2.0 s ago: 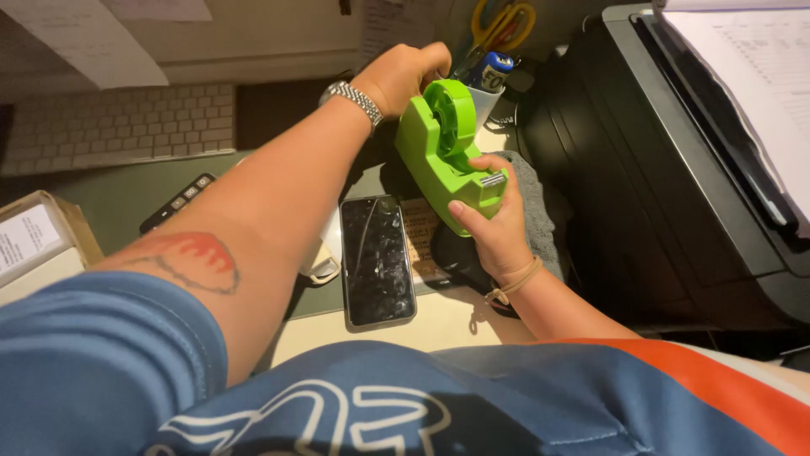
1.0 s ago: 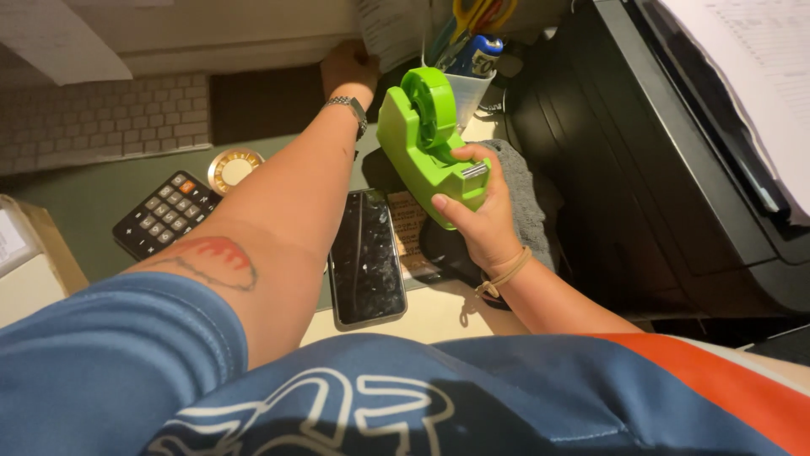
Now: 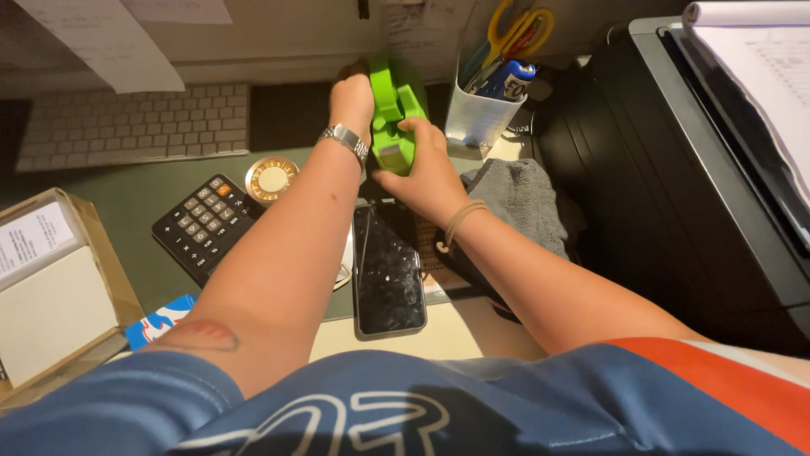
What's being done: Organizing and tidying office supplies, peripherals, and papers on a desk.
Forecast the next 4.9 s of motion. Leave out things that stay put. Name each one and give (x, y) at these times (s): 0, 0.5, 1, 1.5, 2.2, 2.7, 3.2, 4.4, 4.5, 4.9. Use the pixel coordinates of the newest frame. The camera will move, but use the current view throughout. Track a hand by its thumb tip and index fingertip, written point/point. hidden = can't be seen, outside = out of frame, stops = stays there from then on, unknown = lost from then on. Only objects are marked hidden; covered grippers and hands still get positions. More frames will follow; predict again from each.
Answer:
green tape dispenser: (395, 120) (401, 149) stops
translucent pen holder with scissors and supplies: (485, 108) (487, 104) (479, 121) (488, 167) (498, 108) (497, 113) (476, 106) (481, 104) stops
left hand: (359, 71)/(373, 79) (372, 57)/(367, 75) (387, 56)/(363, 29) (434, 64)/(443, 79) (471, 108)/(434, 95) (471, 126)/(439, 97) (448, 137)/(437, 108) (480, 62)/(474, 51) (482, 62)/(477, 50) (482, 62)/(470, 49)
right hand: (378, 176)/(405, 123) (440, 114)/(470, 89) (473, 110)/(490, 123) (516, 182)/(539, 176) (466, 166)/(483, 135) (510, 136)/(516, 131) (510, 114)/(505, 94) (530, 53)/(536, 33) (529, 50)/(532, 32) (529, 71)/(544, 43)

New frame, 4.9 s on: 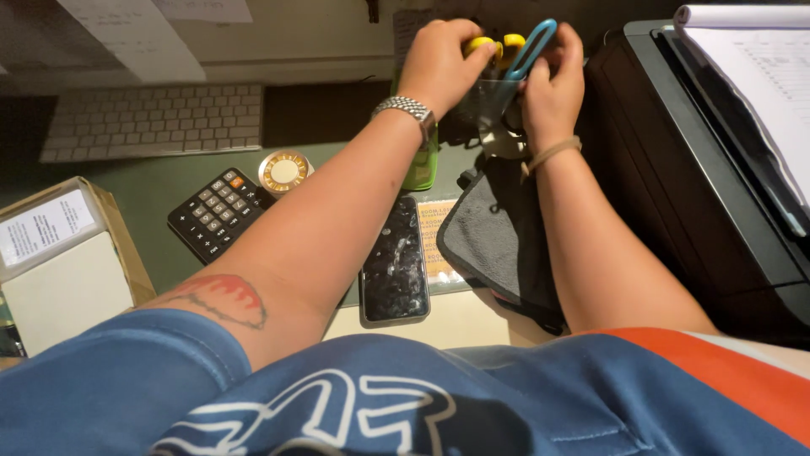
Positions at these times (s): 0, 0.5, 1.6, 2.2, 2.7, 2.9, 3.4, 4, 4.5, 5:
green tape dispenser: (425, 162) (424, 129) (415, 108) (401, 132) stops
translucent pen holder with scissors and supplies: (489, 96) (488, 88) (490, 87) (472, 96) stops
cream handheld fan: (286, 172) (286, 172) (286, 172) (242, 186) (319, 187) (434, 202) (471, 237) (481, 215) stops
black smartphone: (394, 261) (394, 261) (394, 261) (394, 261) (394, 261) (394, 261) (394, 261) (382, 243) (409, 248) (409, 248)
blue printed box: (193, 311) (193, 311) (193, 311) (193, 311) (193, 311) (193, 311) (193, 311) (193, 311) (224, 319) (256, 272)
left hand: (489, 45)/(477, 32) (423, 85)/(396, 66) (443, 156)/(384, 104) (312, 207)/(309, 186) (311, 246)/(313, 222) (350, 255)/(352, 233) (320, 237)/(328, 220) (146, 212)/(149, 197) (141, 246)/(134, 242) (167, 244)/(178, 220)
right hand: (538, 55)/(554, 26) (516, 88)/(520, 76) (468, 87)/(554, 55) (295, 239)/(306, 194) (337, 222)/(349, 135) (432, 244)/(458, 163) (444, 248)/(463, 178) (365, 297)/(372, 282) (224, 370)/(193, 314) (238, 365)/(227, 252)

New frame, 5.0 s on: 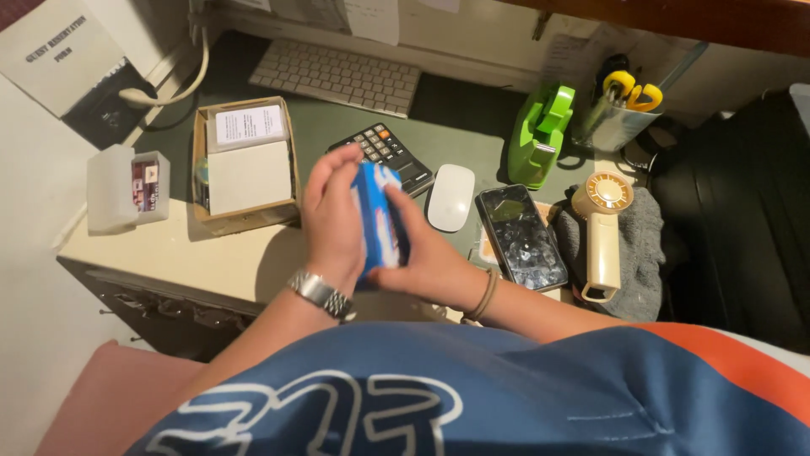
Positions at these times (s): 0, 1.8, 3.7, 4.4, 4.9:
right hand: (371, 280)/(385, 188) (470, 213)/(473, 178) (492, 181)/(503, 143) (493, 191)/(502, 155) (500, 195)/(508, 161)

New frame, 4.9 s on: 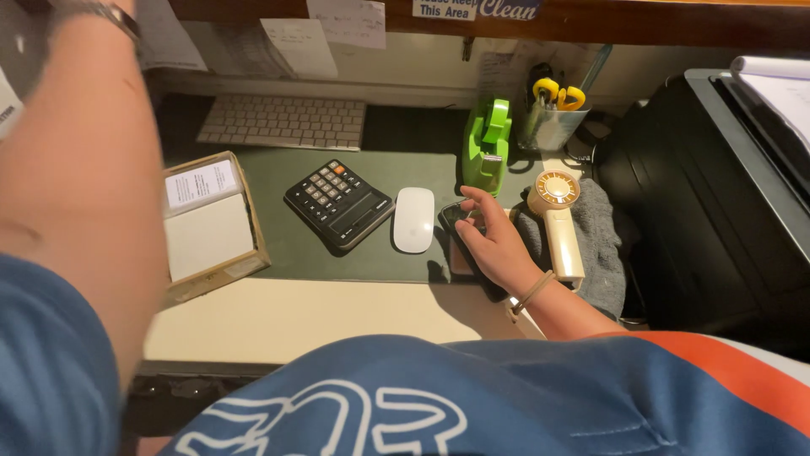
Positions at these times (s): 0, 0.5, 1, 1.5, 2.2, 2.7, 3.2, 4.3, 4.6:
black smartphone: (458, 223) (458, 223) (473, 229) (478, 241) (502, 274) stops
white computer mouse: (414, 219) (414, 219) (414, 219) (414, 215) (410, 236) (396, 245) (394, 243) (408, 253) (408, 253)
open cardboard box of cards: (210, 224) (210, 224) (210, 224) (210, 224) (210, 224) (183, 229) (186, 227) (188, 235) (188, 235)
red tape dispenser: hidden hidden hidden hidden hidden hidden hidden outside (483, 21)
right hand: (459, 227)/(461, 193) (457, 230)/(457, 196) (443, 264)/(442, 229) (467, 276)/(477, 230) (431, 259)/(433, 223) (383, 295)/(373, 252) (411, 273)/(401, 231) outside unknown

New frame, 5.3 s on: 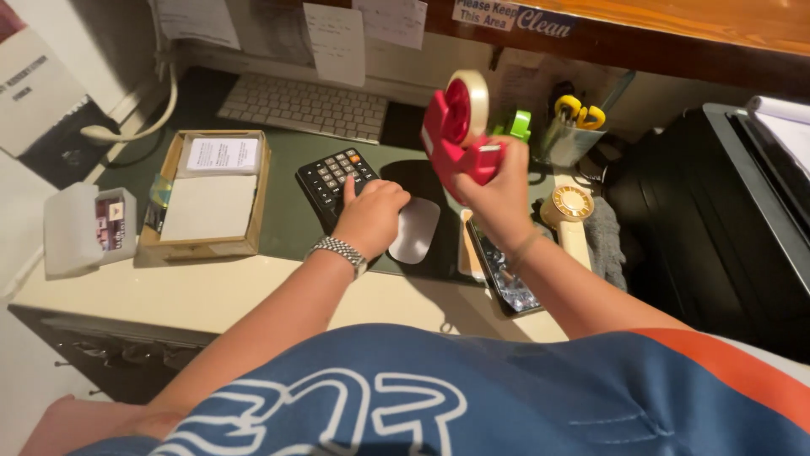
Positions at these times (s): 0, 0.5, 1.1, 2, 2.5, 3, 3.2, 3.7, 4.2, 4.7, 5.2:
cream handheld fan: (571, 232) (571, 232) (571, 232) (571, 232) (571, 232) (571, 232) (571, 232) (571, 232) (571, 232) (575, 205) (573, 224)
black smartphone: (506, 269) (506, 269) (506, 269) (506, 269) (506, 269) (506, 269) (506, 269) (500, 251) stops
white computer mouse: (414, 231) (414, 231) (414, 231) (414, 231) (414, 231) (414, 231) (414, 231) (431, 228) (429, 233) (449, 264) (446, 268)
red tape dispenser: (461, 137) (445, 127) (439, 142) (459, 137) (465, 135) (479, 131) (478, 132) (471, 134) stops
left hand: (390, 215)/(400, 211) (398, 217)/(406, 202) (436, 177)/(427, 151) (470, 176)/(452, 149) (479, 177)/(456, 143) (495, 175)/(471, 142) (494, 175)/(473, 142) (448, 230)/(439, 193) (446, 240)/(438, 204) (471, 255)/(459, 224) (453, 248)/(446, 225)
right hand: (461, 176)/(486, 141) (431, 156)/(459, 134) (469, 170)/(492, 143) (491, 179)/(520, 159) (488, 172)/(524, 156) (503, 166)/(537, 149) (505, 168)/(540, 147) (489, 254)/(497, 210) (473, 263)/(489, 227) (534, 231)/(546, 209) (563, 240)/(598, 195)

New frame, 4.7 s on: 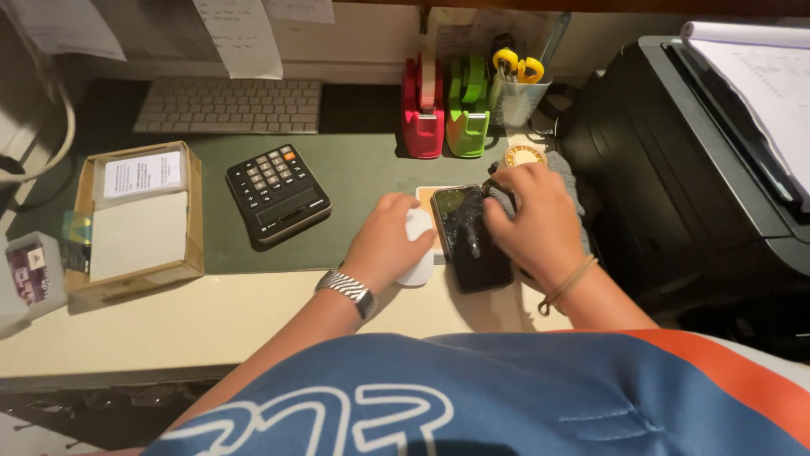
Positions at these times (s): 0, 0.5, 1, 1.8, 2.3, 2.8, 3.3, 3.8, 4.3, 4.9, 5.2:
cream handheld fan: (526, 171) (531, 188) (547, 140) (519, 185) stops
open cardboard box of cards: (137, 218) (137, 218) (137, 218) (137, 218) (137, 218) (116, 217) (158, 210) (219, 215) stops
black calculator: (278, 194) (278, 194) (278, 194) (267, 190) (272, 190) (282, 183) (273, 179) (320, 176) (329, 175) (338, 176) (338, 176)
small translucent plastic case: (29, 281) (29, 281) (29, 281) (29, 281) (29, 281) (29, 281) (29, 281) (29, 281) (7, 247) (244, 159) (307, 183)
left hand: (431, 238)/(416, 207) (409, 234)/(401, 211) (392, 221)/(384, 201) (312, 225)/(319, 212) (290, 233)/(284, 216) (215, 212)/(194, 194) (220, 222)/(214, 208) (159, 218)/(133, 204) (56, 250)/outside (260, 192)/(210, 138) (316, 189)/(276, 151)
right hand: (488, 205)/(498, 180) (522, 208)/(551, 156) (542, 158)/(552, 123) (362, 223)/(356, 195) (316, 208)/(313, 189) (312, 197)/(310, 184) (293, 217)/(301, 150) (317, 215)/(346, 162) (340, 209)/(348, 163) (301, 160)/(267, 168) (325, 171)/(289, 175)

